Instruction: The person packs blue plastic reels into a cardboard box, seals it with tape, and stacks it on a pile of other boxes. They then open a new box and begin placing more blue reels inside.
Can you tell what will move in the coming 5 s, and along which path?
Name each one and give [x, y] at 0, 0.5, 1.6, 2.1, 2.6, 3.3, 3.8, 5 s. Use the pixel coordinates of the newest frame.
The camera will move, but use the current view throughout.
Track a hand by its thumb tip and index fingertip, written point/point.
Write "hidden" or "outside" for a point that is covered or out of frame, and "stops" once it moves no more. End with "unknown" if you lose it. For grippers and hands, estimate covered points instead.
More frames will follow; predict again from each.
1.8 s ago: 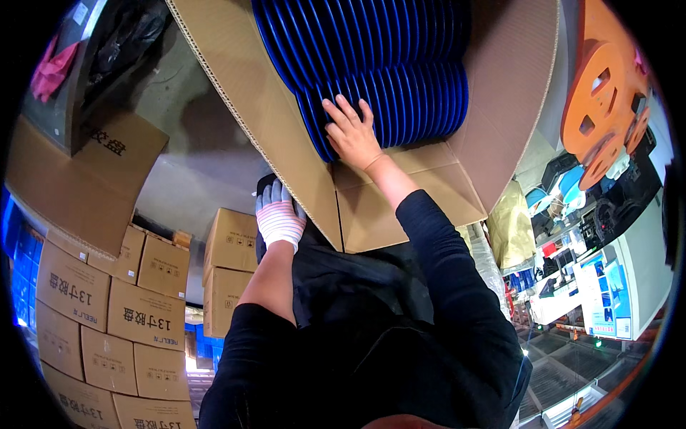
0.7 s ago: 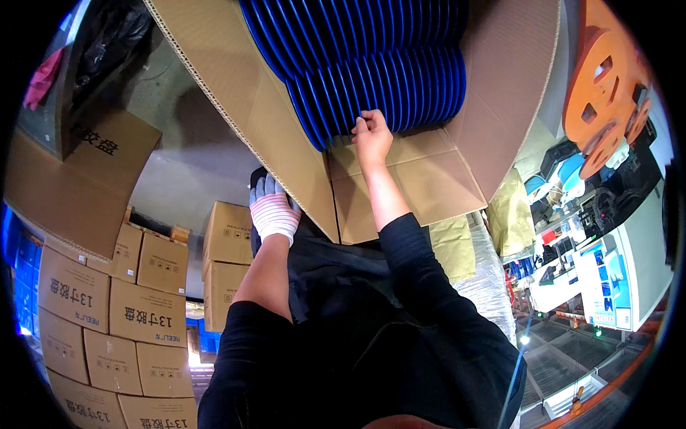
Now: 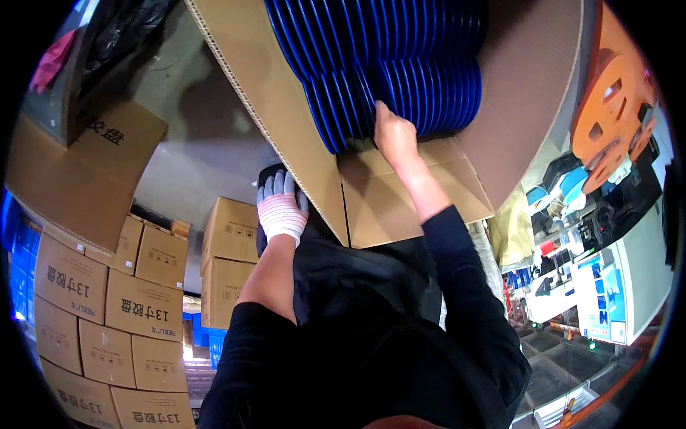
bunch of blue plastic reels: [373, 30] [373, 30] [373, 30] [373, 30] [373, 30] [373, 30] [373, 30] [376, 5]
right hand: [382, 120]/[379, 105] [355, 140]/[355, 119] [357, 176]/[356, 167] [329, 120]/[327, 101] [322, 107]/[322, 95] [376, 186]/[375, 170] [389, 178]/[391, 163] [351, 61]/[355, 33]

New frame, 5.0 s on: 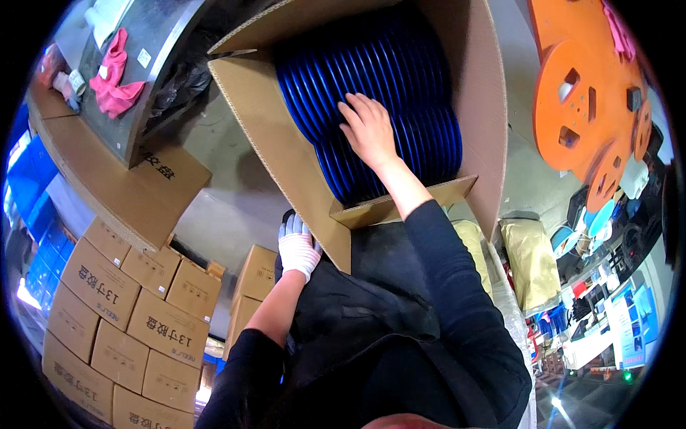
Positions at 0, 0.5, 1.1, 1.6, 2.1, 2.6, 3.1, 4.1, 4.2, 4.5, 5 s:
bunch of blue plastic reels: [359, 77] [364, 73] [382, 86] [365, 81] [364, 75] [366, 80] [364, 81] [371, 75] [372, 75] [359, 77] [358, 78]
right hand: [346, 126]/[343, 103] [337, 89]/[335, 73] [365, 149]/[371, 132] [379, 179]/[380, 161] [319, 86]/[318, 69] [337, 93]/[345, 86] [367, 190]/[369, 167] [334, 72]/[335, 59] [335, 72]/[335, 59] [351, 101]/[354, 91] [384, 171]/[391, 140]

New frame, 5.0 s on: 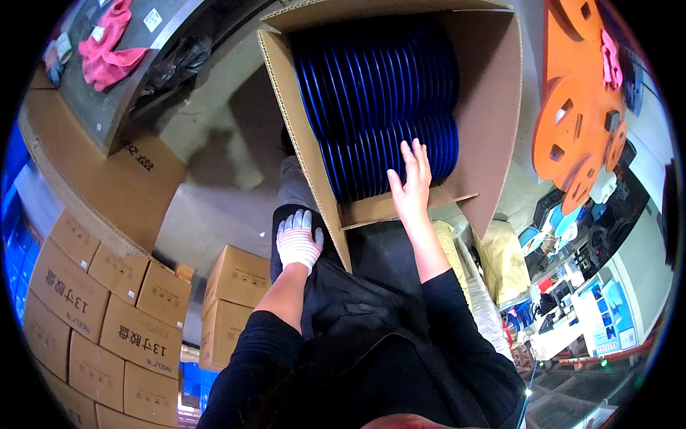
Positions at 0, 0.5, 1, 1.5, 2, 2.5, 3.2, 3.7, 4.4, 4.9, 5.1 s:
cardboard box: [394, 120] [394, 120] [394, 120] [394, 120] [394, 120] [399, 137] [402, 132] [440, 128] [384, 90] [373, 88] [374, 98]
left hand: [318, 230]/[307, 212] [306, 224]/[297, 203] [298, 231]/[291, 212] [301, 230]/[294, 211] [298, 225]/[291, 204] [253, 119]/[221, 96] [311, 108]/[296, 95] [360, 17]/outside [384, 25]/[388, 17] [384, 39]/[388, 24] [382, 32]/[384, 21]
right hand: [391, 172]/[403, 143] [392, 170]/[398, 146] [338, 51]/[341, 50] [378, 176]/[390, 157] [404, 232]/[433, 221] [364, 182]/[394, 162] [365, 191]/[388, 162] [479, 183]/[491, 170] [387, 154]/[411, 135] outside outside

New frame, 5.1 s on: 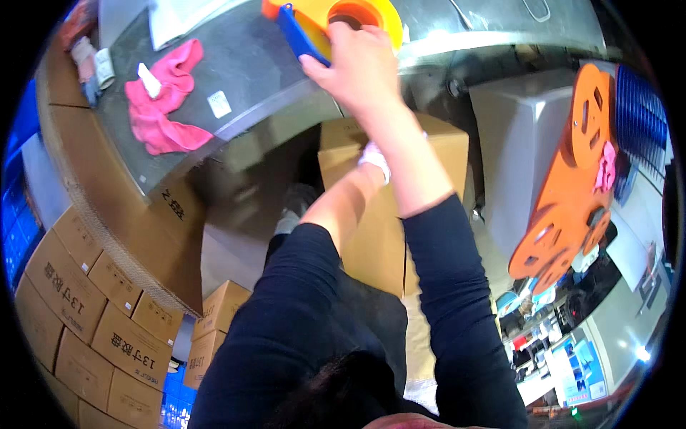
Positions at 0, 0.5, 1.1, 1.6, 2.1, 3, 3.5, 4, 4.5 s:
blue and orange tape dispenser: [327, 27] [406, 217] [406, 227] [407, 238] [395, 250] [411, 243] [409, 220] [392, 246] [398, 249]
left hand: [412, 141]/[416, 128] [408, 143]/[408, 126] [416, 195]/[412, 198] [415, 208]/[408, 211] [389, 101]/[389, 95] [415, 197]/[416, 192] [409, 172]/[408, 167] [393, 90]/[391, 90] [381, 203]/[382, 217]
right hand: [305, 64]/[336, 36] [419, 233]/[416, 224] [415, 250]/[408, 225] [417, 264]/[407, 233] [393, 273]/[405, 249] [413, 267]/[411, 243] [404, 245]/[413, 227] [393, 266]/[403, 248] [399, 272]/[403, 249]

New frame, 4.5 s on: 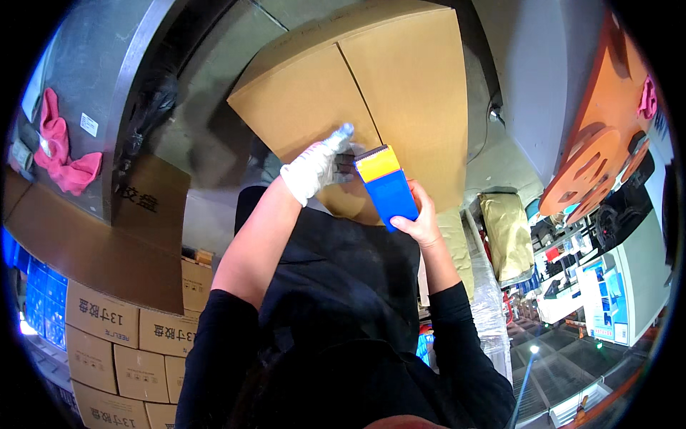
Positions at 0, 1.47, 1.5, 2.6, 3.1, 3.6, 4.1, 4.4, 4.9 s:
cardboard box: [364, 109] [364, 109] [364, 109] [364, 109] [364, 109] [364, 163] [364, 158] [361, 148] [346, 131]
blue and orange tape dispenser: [387, 187] [415, 174] [409, 166] [376, 132] [368, 140] [410, 245] [407, 244] [409, 253] [410, 244]
left hand: [348, 131]/[358, 147] [372, 28]/[371, 33] [368, 23]/[368, 28] [355, 32]/[351, 6] [357, 52]/[369, 15] [405, 211]/[425, 203] [393, 216]/[407, 217] [390, 219]/[402, 220] [394, 221]/[398, 212]
right hand: [390, 219]/[397, 181] [417, 216]/[423, 169] [408, 205]/[416, 164] [376, 162]/[392, 137] [366, 164]/[375, 136] [409, 258]/[415, 243] [406, 258]/[412, 243] [409, 263]/[411, 247] [406, 258]/[409, 245]

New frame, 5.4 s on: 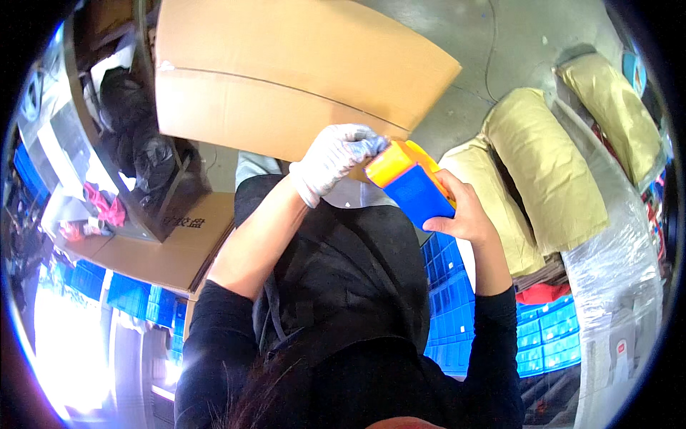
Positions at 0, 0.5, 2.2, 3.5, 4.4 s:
cardboard box: [295, 80] [295, 80] [295, 80] [293, 61] [348, 89]
blue and orange tape dispenser: [412, 184] [367, 137] [445, 174] [60, 118] [60, 118]
left hand: [377, 148]/[378, 151] [232, 66]/[220, 67] [390, 132]/[392, 114] [184, 44]/[187, 40] [208, 49]/[229, 55]
right hand: [421, 226]/[429, 178] [376, 160]/[395, 128] [440, 172]/[452, 176] [427, 97]/[457, 117] [481, 136]/[473, 128]

